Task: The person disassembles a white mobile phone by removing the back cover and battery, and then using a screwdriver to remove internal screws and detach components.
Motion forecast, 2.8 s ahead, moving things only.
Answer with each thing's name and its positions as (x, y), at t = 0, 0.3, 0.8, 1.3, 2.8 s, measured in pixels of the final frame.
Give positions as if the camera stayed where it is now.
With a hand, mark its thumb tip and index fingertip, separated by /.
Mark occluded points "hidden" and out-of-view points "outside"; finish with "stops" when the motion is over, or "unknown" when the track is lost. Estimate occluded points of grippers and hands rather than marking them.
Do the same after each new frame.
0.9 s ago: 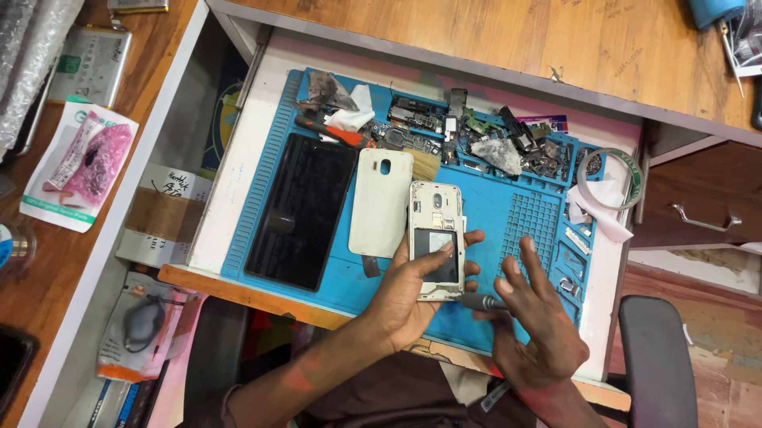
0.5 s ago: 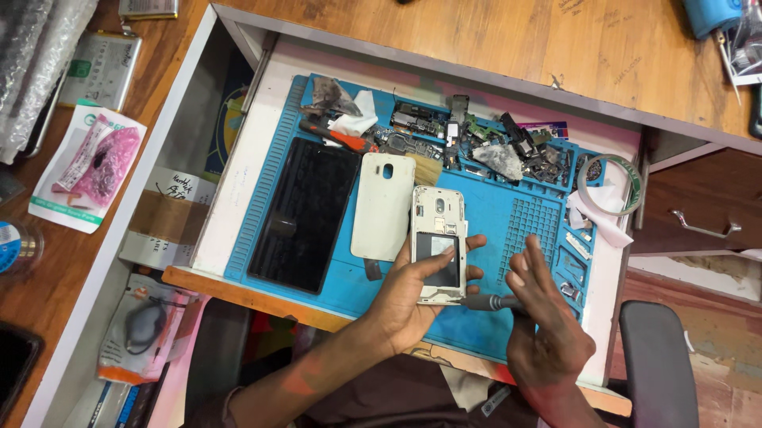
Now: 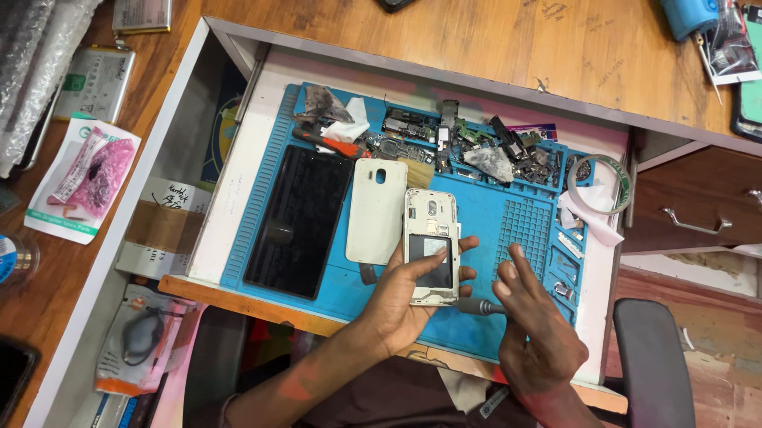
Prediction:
gray precision screwdriver: (483, 308) (483, 305) (511, 271) (492, 282) (482, 306)
right hand: (506, 292)/(501, 275) (504, 296)/(502, 277) (510, 273)/(511, 233) (490, 287)/(524, 231) (494, 299)/(487, 273)

